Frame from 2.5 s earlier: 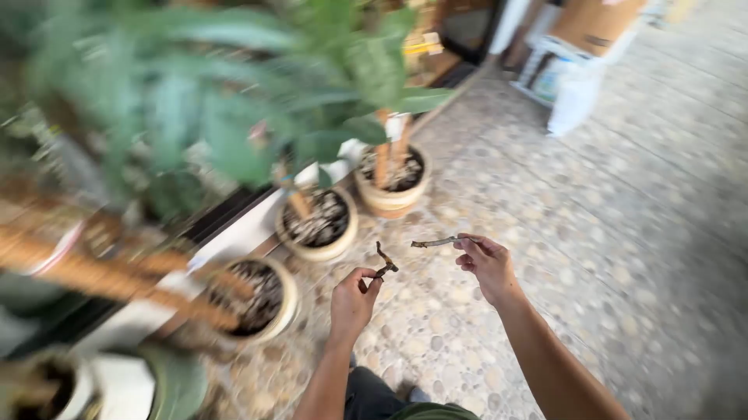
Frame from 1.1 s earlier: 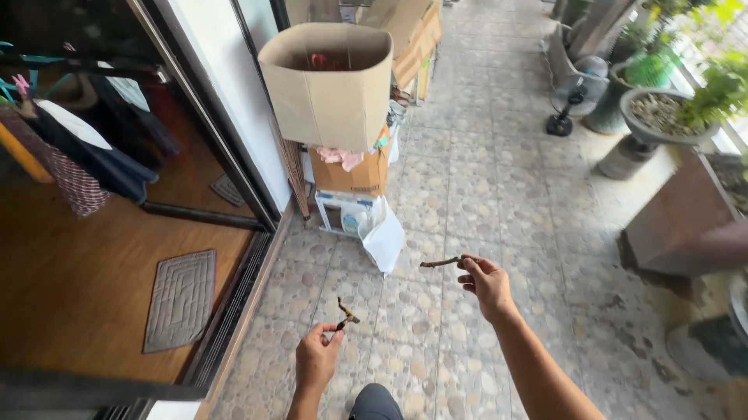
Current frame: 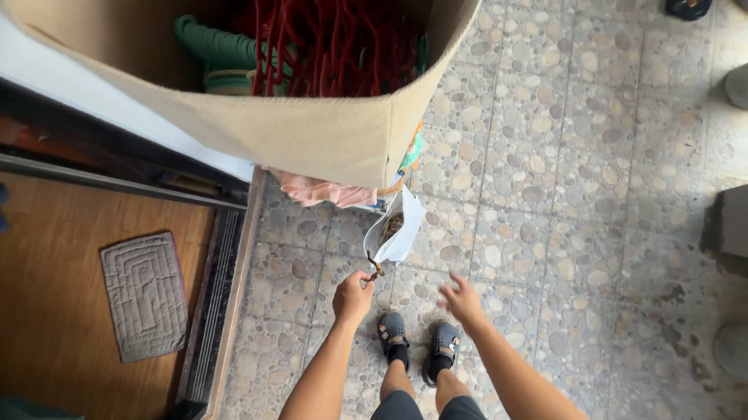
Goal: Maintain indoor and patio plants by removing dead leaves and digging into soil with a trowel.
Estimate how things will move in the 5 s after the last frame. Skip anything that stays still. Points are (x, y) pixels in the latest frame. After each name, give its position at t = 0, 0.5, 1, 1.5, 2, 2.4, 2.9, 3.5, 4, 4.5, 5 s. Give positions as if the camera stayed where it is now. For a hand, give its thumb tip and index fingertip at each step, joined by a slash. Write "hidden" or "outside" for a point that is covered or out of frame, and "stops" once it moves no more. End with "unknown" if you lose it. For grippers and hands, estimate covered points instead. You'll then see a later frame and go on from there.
left hand: (373, 282)/(368, 281) (370, 271)/(365, 268) outside outside outside outside outside outside outside outside outside
right hand: (441, 287)/(450, 274) (474, 315)/(478, 311) (399, 383)/(407, 376) outside outside outside outside outside outside outside outside

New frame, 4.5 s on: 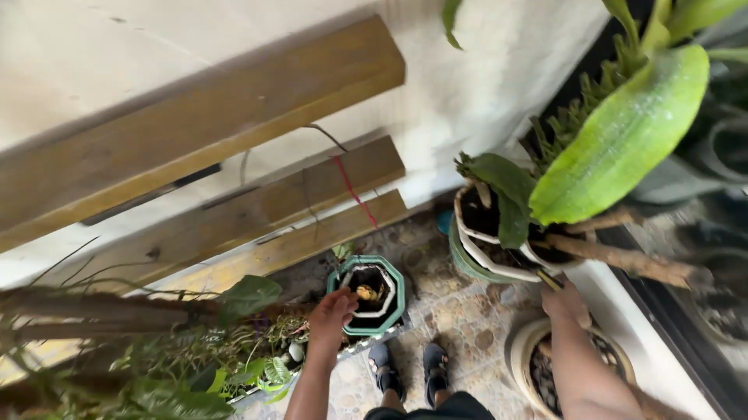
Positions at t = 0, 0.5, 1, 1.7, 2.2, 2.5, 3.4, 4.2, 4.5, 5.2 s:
black garden trowel: (549, 280) (530, 274) (494, 290) (392, 210) (382, 191) (377, 183) (406, 190) (407, 249) (397, 289) (382, 281)
thin dry vine stem: (248, 157) (248, 157) (248, 157) (249, 164) (247, 207) (245, 237) (273, 234) hidden hidden hidden
left hand: (343, 297)/(349, 289) (343, 294)/(348, 287) (285, 183)/(285, 172) (296, 131)/(297, 129) (301, 169)/(303, 173) (289, 201)/(291, 202) (320, 222)/(312, 221) (334, 292)/(335, 290) (342, 341)/(347, 340) (322, 273)/(325, 272)
right hand: (547, 285)/(567, 277) (523, 280)/(539, 275) (509, 312)/(503, 315) (423, 243)/(412, 230) (410, 219)/(399, 209) (399, 204)/(391, 198) (430, 214)/(422, 204) (416, 265)/(416, 255) (404, 305)/(404, 297) (392, 298)/(393, 288)

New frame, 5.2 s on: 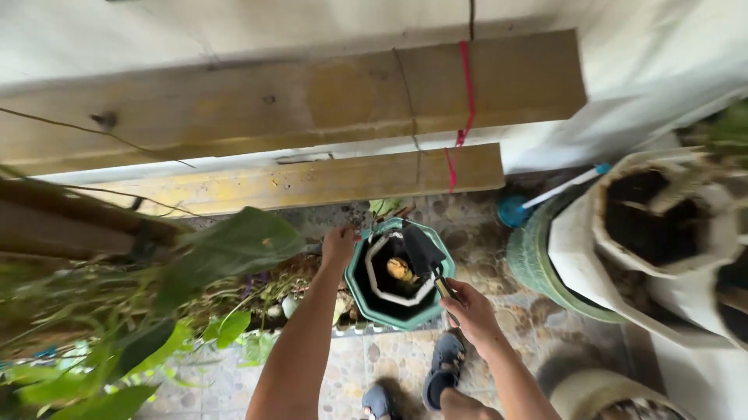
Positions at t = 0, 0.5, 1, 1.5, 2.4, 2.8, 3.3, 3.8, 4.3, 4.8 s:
black garden trowel: (434, 268) (438, 243) (437, 250) (449, 250) (461, 251) (454, 253) (455, 254) (458, 254) (436, 264) (426, 271)
long dried brown leaf: hidden hidden hidden (363, 203) (408, 223) (400, 226) (389, 222) (382, 238) (349, 315) outside
curled dried brown leaf: hidden hidden hidden hidden hidden hidden hidden (415, 211) (391, 252) (348, 333)
left hand: (349, 228)/(352, 227) (366, 208)/(372, 209) (361, 207)/(366, 211) (352, 207)/(350, 204) (411, 210)/(403, 210) (391, 223)/(392, 217) (386, 210)/(382, 206) (403, 212)/(395, 210) (359, 272)/(357, 273) (312, 371)/(315, 376)
right hand: (444, 299)/(446, 282) (460, 272)/(455, 253) (459, 276)/(454, 259) (468, 276)/(464, 257) (472, 275)/(473, 257) (466, 276)/(466, 259) (467, 277)/(467, 259) (468, 279)/(470, 262) (438, 296)/(444, 281) (424, 301)/(435, 294)

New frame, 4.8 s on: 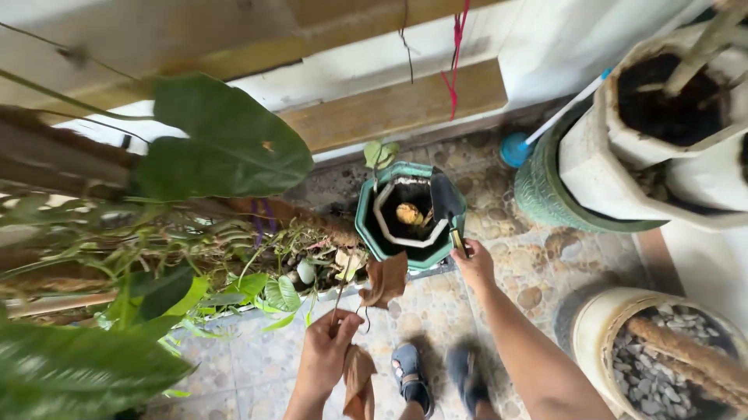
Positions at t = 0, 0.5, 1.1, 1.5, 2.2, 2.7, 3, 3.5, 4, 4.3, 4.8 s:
thin dry vine stem: (341, 292) (323, 379) outside hidden hidden hidden hidden hidden outside outside hidden
long dried brown leaf: (359, 383) outside outside hidden hidden hidden hidden outside outside outside hidden
curled dried brown leaf: (386, 279) (382, 325) outside outside outside hidden hidden outside outside outside outside
left hand: (355, 319)/(359, 325) outside outside unknown
right hand: (452, 247)/(462, 239) (439, 331)/(436, 311) outside outside unknown

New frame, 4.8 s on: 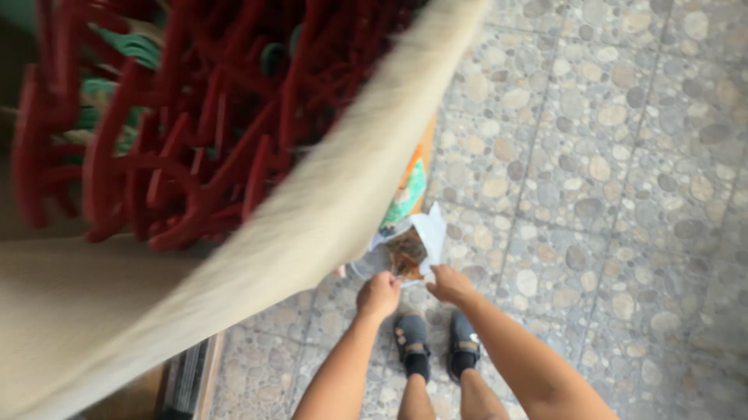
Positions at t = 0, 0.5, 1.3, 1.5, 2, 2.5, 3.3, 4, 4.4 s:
left hand: (399, 281)/(393, 285) (411, 308)/(404, 308) (427, 279)/(433, 255) (409, 280)/(410, 260) (358, 406)/(351, 386) outside outside outside outside
right hand: (427, 284)/(431, 265) (434, 287)/(442, 270) (438, 288)/(445, 273) (439, 292)/(443, 275) (428, 361)/(430, 352) outside outside outside outside

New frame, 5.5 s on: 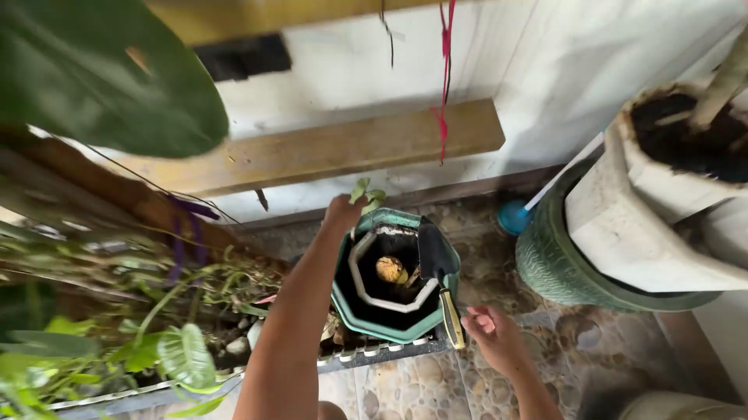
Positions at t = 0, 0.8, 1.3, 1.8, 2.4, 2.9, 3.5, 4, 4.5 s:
green leaf with stem: (367, 195) (392, 201) (367, 153) (371, 195) (381, 183) (373, 174) (308, 185) (353, 161) (312, 155)
left hand: (365, 197)/(351, 198) (348, 222)/(347, 214) (344, 199)/(344, 195) (364, 198)/(358, 185) (375, 201)/(365, 185) (343, 209)/(345, 203) (345, 196)/(343, 192) (344, 195)/(341, 188) (339, 182)/(336, 183)
right hand: (465, 317)/(470, 309) (453, 320)/(458, 311) (456, 319)/(459, 313) (455, 319)/(459, 308) stops

